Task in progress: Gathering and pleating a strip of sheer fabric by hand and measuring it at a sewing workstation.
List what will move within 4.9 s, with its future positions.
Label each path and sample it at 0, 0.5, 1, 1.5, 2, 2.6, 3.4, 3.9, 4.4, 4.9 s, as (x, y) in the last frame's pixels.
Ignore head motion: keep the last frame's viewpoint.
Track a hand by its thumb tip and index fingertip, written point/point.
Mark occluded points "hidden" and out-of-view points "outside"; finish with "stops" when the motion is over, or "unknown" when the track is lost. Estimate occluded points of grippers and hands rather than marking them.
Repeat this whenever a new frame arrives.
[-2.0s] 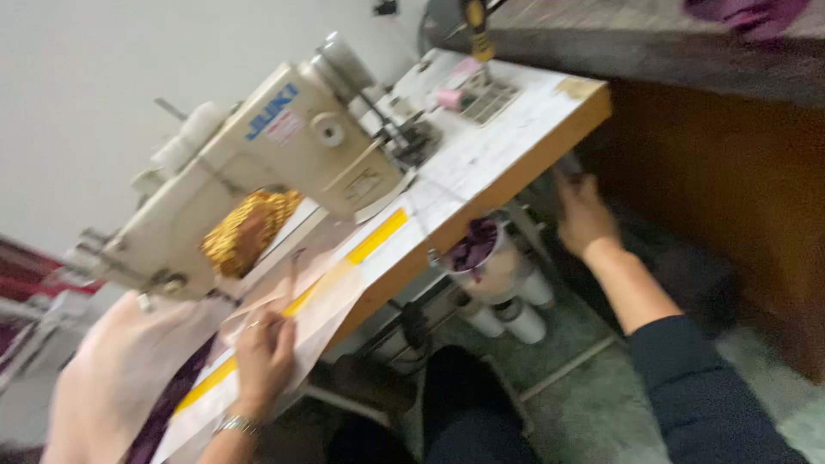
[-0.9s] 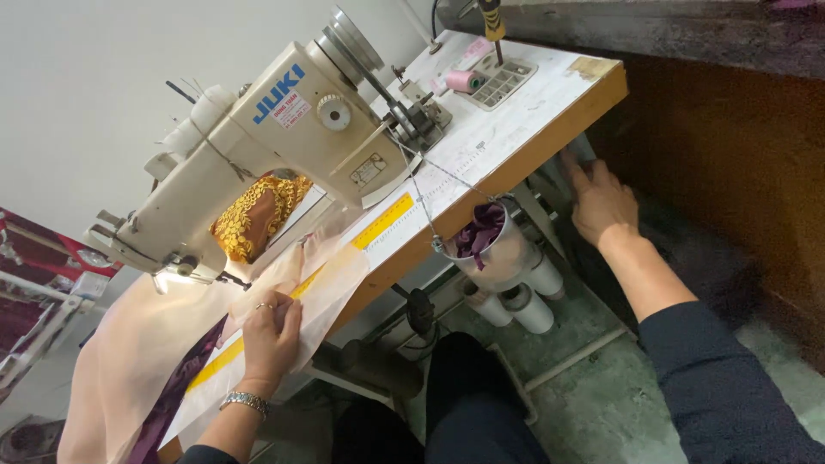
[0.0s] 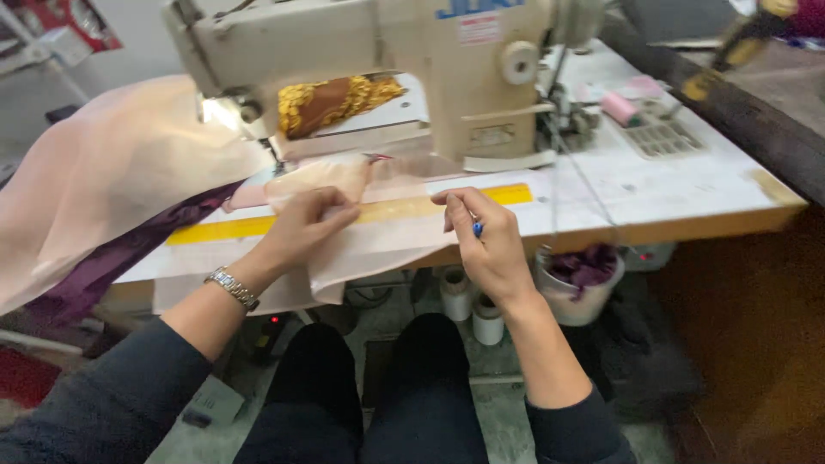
sheer pink fabric strip: (348, 255) (347, 280) (320, 267) (308, 256) stops
blue seam ripper: (477, 227) (414, 225) (398, 202) (390, 188) stops
left hand: (359, 213)/(353, 214) (347, 227)/(348, 234) (331, 224)/(322, 231) (317, 208)/(317, 214) (311, 207)/(315, 213) (309, 204)/(311, 215) (310, 206)/(312, 217) (306, 207)/(306, 217) (305, 206)/(304, 216) (304, 204)/(299, 217)
right hand: (451, 199)/(433, 202) (376, 244)/(383, 245) (363, 220)/(368, 226) (353, 201)/(362, 213) (350, 196)/(359, 208) (357, 195)/(365, 209) stops

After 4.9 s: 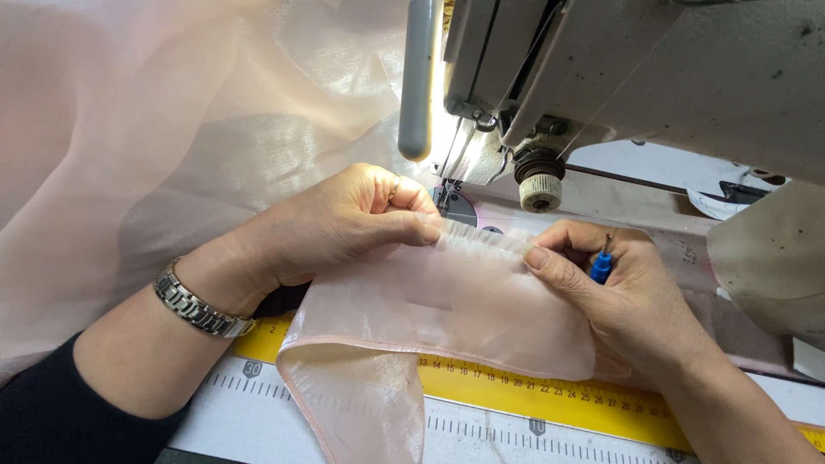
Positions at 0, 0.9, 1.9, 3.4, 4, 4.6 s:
sheer pink fabric strip: (406, 312) (402, 308) (436, 355) (411, 304) (421, 295) (382, 277)
blue seam ripper: (601, 266) (609, 256) (597, 267) (650, 247) (708, 235) (705, 228)
left hand: (443, 233)/(424, 249) (440, 234)/(422, 251) (473, 279)/(461, 291) (421, 250)/(425, 251) (422, 258)/(402, 269) (74, 164)/(55, 198)
right hand: (527, 254)/(526, 275) (554, 234)/(533, 262) (515, 272)/(506, 283) (570, 251)/(574, 252) (629, 225)/(642, 233) (632, 236)/(646, 262)

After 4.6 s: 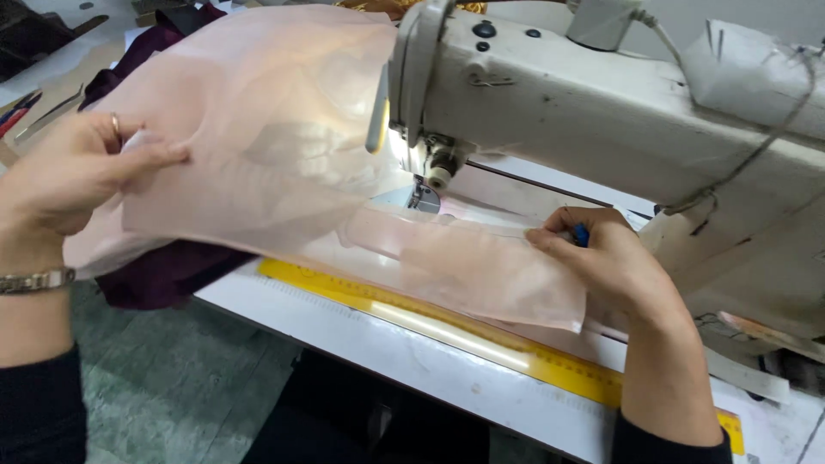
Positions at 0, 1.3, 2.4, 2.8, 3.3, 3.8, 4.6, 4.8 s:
sheer pink fabric strip: (346, 238) (423, 300) (389, 303) (388, 301) (421, 291) (415, 337) (420, 319) (417, 319)
blue seam ripper: (580, 233) (523, 246) (529, 244) (524, 246) (531, 250) (573, 237) (542, 226) (542, 226)
left hand: (190, 155)/(178, 171) (410, 253)/(408, 259) (397, 250)/(399, 263) (389, 249)/(395, 253) (424, 254)/(432, 235) (475, 276)/(478, 278) (467, 254)/(473, 265) (464, 256)/(471, 265)
right hand: (530, 236)/(541, 256) (478, 272)/(481, 270) (506, 257)/(509, 273) (491, 269)/(497, 274) (489, 271)/(493, 274) (571, 244)/(560, 248) (493, 266)/(490, 262) (503, 262)/(502, 260)

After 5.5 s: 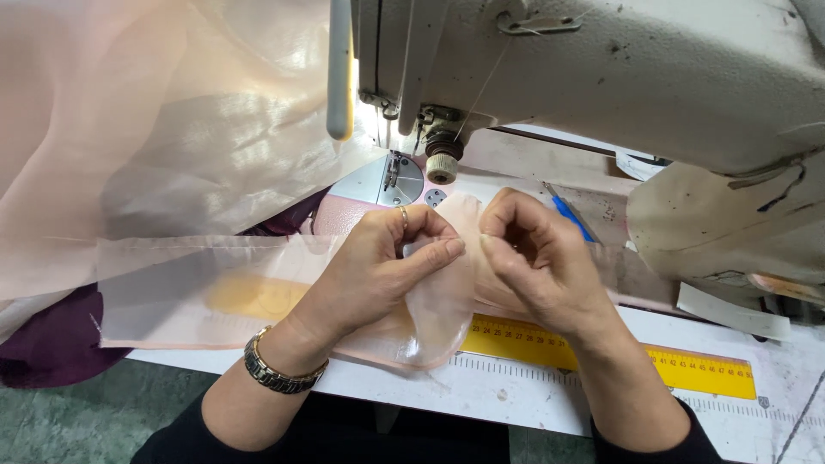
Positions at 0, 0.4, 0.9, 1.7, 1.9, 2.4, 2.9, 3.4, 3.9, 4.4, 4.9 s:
left hand: (459, 246)/(458, 249) (453, 243)/(451, 249) (451, 252)/(445, 235) (446, 251)/(439, 250) (456, 253)/(444, 242) (456, 255)/(448, 251) (463, 254)/(458, 249) (450, 248)/(452, 245) (451, 251)/(454, 249) (438, 254)/(440, 248) (425, 248)/(428, 245)
right hand: (481, 240)/(488, 249) (514, 226)/(519, 232) (514, 210)/(519, 219) (508, 216)/(512, 225) (503, 218)/(506, 228) (503, 219)/(507, 231) (491, 225)/(497, 236) (495, 220)/(501, 231) (492, 221)/(499, 234) (501, 217)/(506, 226) (509, 219)/(514, 224)

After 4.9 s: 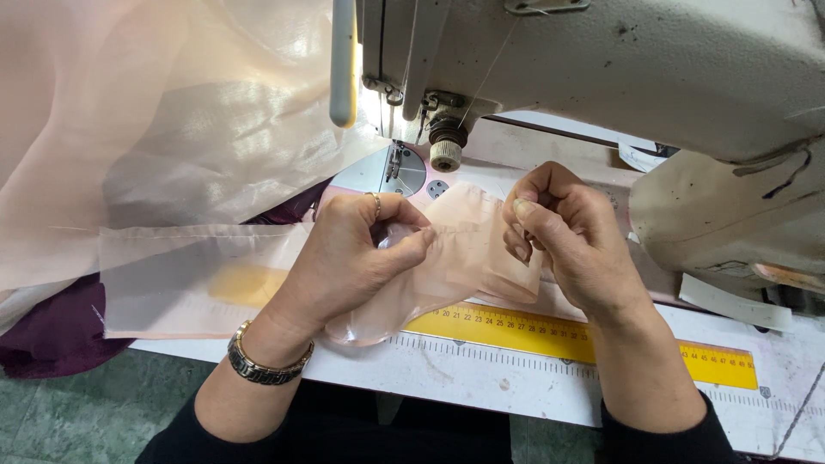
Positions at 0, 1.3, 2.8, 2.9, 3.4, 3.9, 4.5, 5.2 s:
sheer pink fabric strip: (384, 309) (370, 296) (371, 295) (371, 296) (369, 292) (369, 288) (385, 289) (385, 297)
left hand: (427, 236)/(430, 233) (381, 234)/(388, 232) (410, 236)/(409, 237) (404, 237)/(408, 240) (382, 234)/(382, 244) (379, 229)/(382, 233) (418, 234)/(413, 234) (428, 245)/(417, 240)
right hand: (511, 206)/(516, 212) (525, 200)/(523, 205) (531, 200)/(535, 207) (530, 201)/(538, 204) (537, 203)/(539, 206) (535, 201)/(538, 203) (523, 205)/(533, 208) (525, 202)/(534, 210)

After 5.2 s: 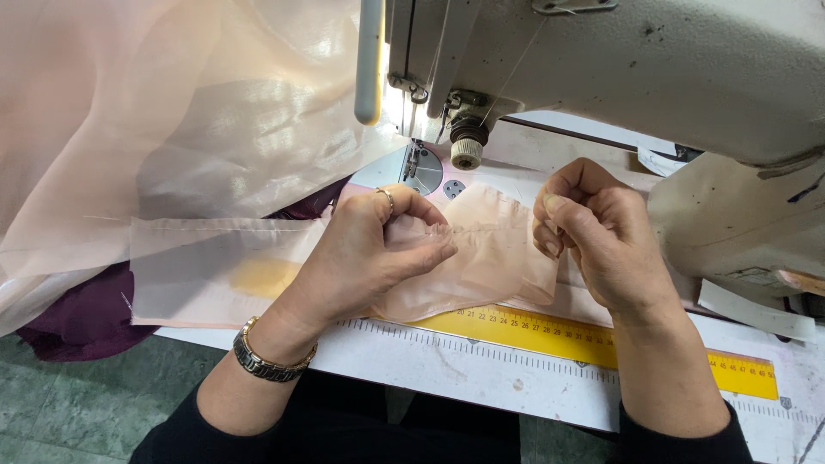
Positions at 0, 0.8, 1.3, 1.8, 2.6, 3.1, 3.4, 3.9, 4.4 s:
left hand: (451, 244)/(439, 239) (458, 248)/(444, 237) (457, 241)/(443, 242) (467, 246)/(456, 249) (424, 231)/(428, 227) (425, 232)/(427, 227) (447, 238)/(431, 236) (454, 236)/(445, 239) (460, 239)/(446, 246)
right hand: (548, 204)/(557, 212) (546, 209)/(553, 213) (542, 210)/(553, 215) (527, 214)/(540, 222) (553, 196)/(562, 203) (553, 200)/(563, 209) (547, 206)/(553, 210) stops

